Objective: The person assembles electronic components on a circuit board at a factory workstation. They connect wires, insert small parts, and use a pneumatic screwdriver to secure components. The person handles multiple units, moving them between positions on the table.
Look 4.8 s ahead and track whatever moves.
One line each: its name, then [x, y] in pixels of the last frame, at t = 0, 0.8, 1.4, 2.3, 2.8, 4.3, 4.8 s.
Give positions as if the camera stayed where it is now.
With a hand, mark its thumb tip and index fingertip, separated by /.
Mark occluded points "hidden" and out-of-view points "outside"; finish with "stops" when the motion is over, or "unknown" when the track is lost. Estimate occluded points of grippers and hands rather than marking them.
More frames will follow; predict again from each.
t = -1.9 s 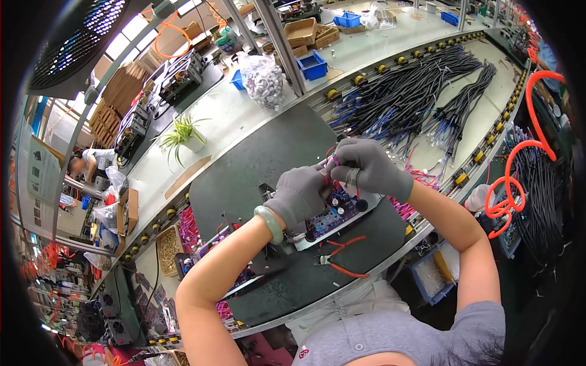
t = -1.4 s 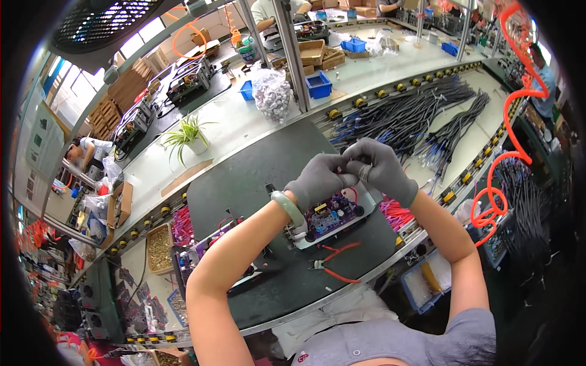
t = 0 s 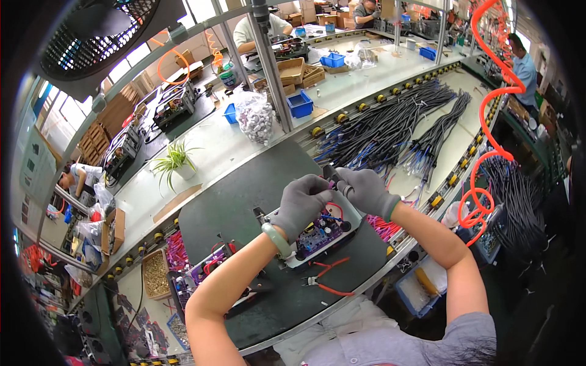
pink wire with white connector: [330, 186] [326, 186] [324, 187] [327, 190] hidden [316, 193] [316, 193]
left hand: [330, 192]/[327, 193] [320, 194]/[317, 195] [319, 194]/[316, 202] [324, 189]/[323, 188] [176, 246]/[179, 239] [173, 270]/[176, 263] [297, 193]/[293, 189]
right hand: [339, 183]/[341, 179] [339, 185]/[335, 175] [339, 186]/[333, 176] [340, 185]/[338, 178] [355, 170]/[348, 160] [335, 183]/[333, 174] [338, 182]/[335, 171]

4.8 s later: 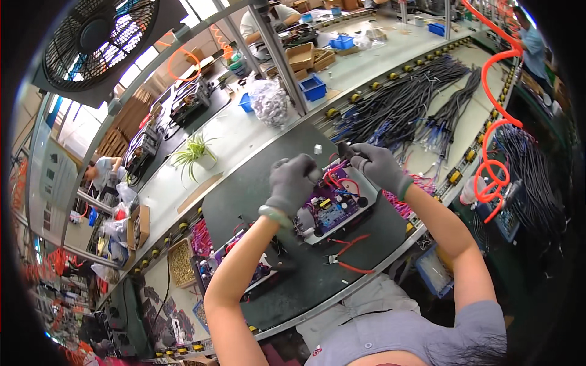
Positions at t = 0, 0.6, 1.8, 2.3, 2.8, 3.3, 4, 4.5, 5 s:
open chassis with purple circuit board: [243, 261] [243, 261] [243, 261] [243, 261] [243, 261] [243, 261] [243, 261] [243, 261] [256, 251]
black power cable with blue leads: hidden hidden hidden hidden hidden hidden [405, 139] [418, 125] [383, 194]
left hand: [316, 171]/[313, 168] [315, 190]/[310, 190] [300, 183]/[302, 172] [288, 203]/[271, 192] [295, 213]/[281, 202] [289, 209]/[276, 188] [285, 226]/[280, 209] [280, 222]/[277, 204] [246, 297]/[233, 289]
right hand: [356, 159]/[353, 149] [356, 159]/[354, 149] [353, 152]/[351, 139] [305, 193]/[304, 192] [306, 200]/[306, 196] [357, 157]/[349, 147] [393, 153]/[391, 143] [406, 166]/[408, 159] [290, 243]/[279, 240]

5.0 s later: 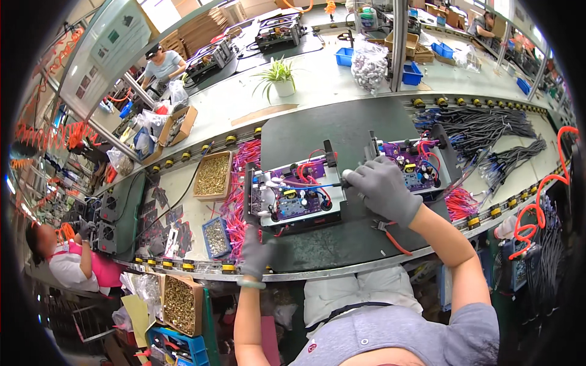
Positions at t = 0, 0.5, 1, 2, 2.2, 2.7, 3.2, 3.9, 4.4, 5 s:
open chassis with purple circuit board: [295, 192] [296, 201] [290, 209] stops
black power cable with blue leads: [461, 178] [460, 179] [459, 175] [458, 191] [448, 191] [425, 201] [412, 201] [416, 204] [425, 202] [422, 200]
left hand: [266, 234]/[256, 220] [277, 236]/[273, 224] [289, 218]/[284, 196] [323, 203]/[326, 190] [327, 211]/[325, 206] [274, 208]/[274, 209] [309, 186]/[309, 184] [312, 194]/[307, 193] stops
right hand: [357, 189]/[351, 180] [355, 201]/[349, 192] [355, 198]/[356, 197] [351, 200]/[353, 196] [348, 204]/[352, 202] [339, 205]/[326, 183] [315, 184]/[310, 173] [329, 189]/[332, 158] [330, 190]/[334, 162] [333, 193]/[332, 160]

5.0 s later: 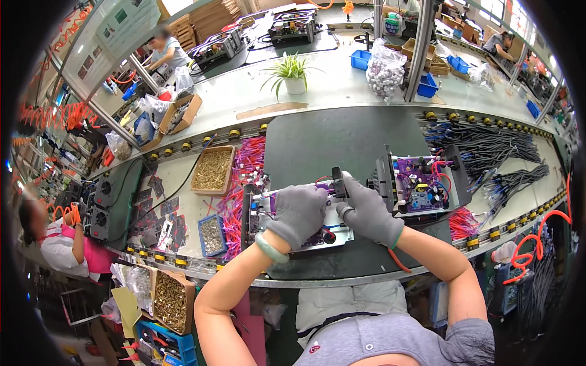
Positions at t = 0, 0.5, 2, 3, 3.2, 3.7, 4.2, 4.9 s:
black power cable with blue leads: [430, 221] [427, 231] [425, 229] [405, 236] [404, 222] stops
black power cable with blue leads: hidden hidden hidden hidden hidden hidden [498, 201] [509, 215]
left hand: [323, 202]/[316, 204] [322, 205]/[315, 205] [321, 203]/[319, 200] [324, 203]/[323, 198] [307, 205]/[304, 190] [283, 187]/[277, 175] [277, 189]/[276, 182] [417, 219]/[427, 210]
right hand: [342, 204]/[345, 170] [342, 208]/[346, 174] [338, 210]/[345, 174] [337, 207]/[347, 175] [327, 221]/[330, 192] [489, 179]/[495, 178] [482, 206]/[484, 209] [477, 186]/[480, 177]

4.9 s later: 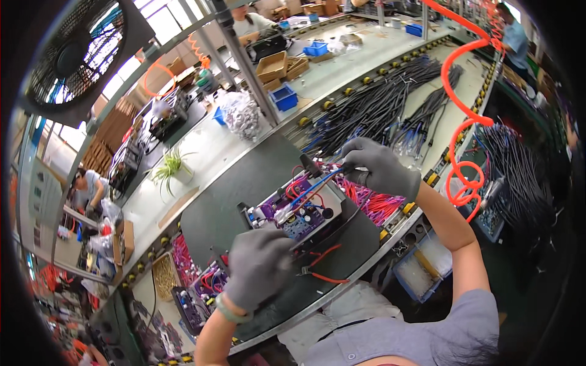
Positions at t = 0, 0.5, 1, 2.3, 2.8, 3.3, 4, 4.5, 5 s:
black power cable with blue leads: [407, 169] [382, 155] [384, 158] [379, 156] [380, 161] [370, 146] [375, 152] [374, 156] [373, 151]
left hand: [285, 256]/[289, 244] [326, 192]/[327, 183] [328, 192]/[331, 188] [322, 194]/[320, 185] [322, 203]/[318, 200] [300, 166]/[303, 161] [303, 183]/[298, 183] [300, 186]/[295, 188] [303, 188]/[298, 190]
right hand: [346, 174]/[344, 163] [341, 182]/[337, 177] [345, 185]/[344, 181] [337, 179]/[338, 174] [339, 185]/[335, 177] [319, 161]/[305, 141] [316, 168]/[310, 152] [317, 174]/[312, 166] [317, 176]/[314, 169]

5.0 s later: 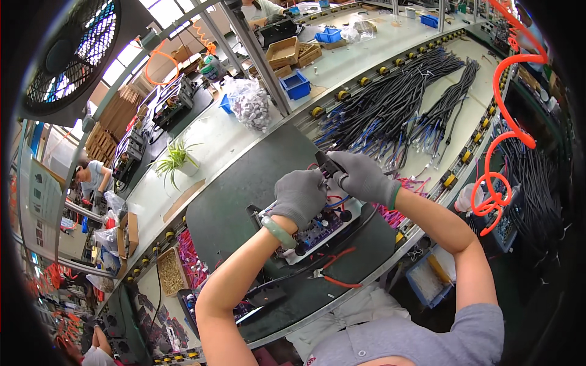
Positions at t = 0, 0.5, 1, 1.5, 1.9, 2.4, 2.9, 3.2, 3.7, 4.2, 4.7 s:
open chassis with purple circuit board: [313, 218] [313, 218] [313, 218] [313, 218] [313, 218] [313, 218] [313, 218] [313, 218] [313, 218] [286, 174] [302, 182]
open chassis with purple circuit board: [229, 297] [229, 297] [229, 297] [229, 297] [229, 297] [229, 297] [229, 297] [229, 297] [229, 297] [208, 249] [230, 260]
black power cable with blue leads: [403, 154] [403, 148] [401, 152] [407, 145] [406, 147] [402, 152] [400, 156] [401, 153] [350, 120] stops
left hand: [322, 186]/[315, 186] [320, 182]/[313, 184] [322, 181]/[316, 183] [333, 170]/[328, 162] [320, 177]/[316, 175] [318, 180]/[311, 180] [317, 184]/[313, 184] [322, 179]/[321, 178] [247, 304]/[223, 285] [216, 227]/[198, 216] [232, 232]/[225, 227]
right hand: [337, 174]/[334, 165] [335, 170]/[331, 163] [334, 169]/[329, 163] [336, 161]/[324, 140] [331, 167]/[327, 159] [335, 166]/[331, 161] [334, 169]/[331, 163] [334, 167]/[332, 161] [343, 171]/[333, 158] [258, 173]/[260, 163] [274, 168]/[278, 166]

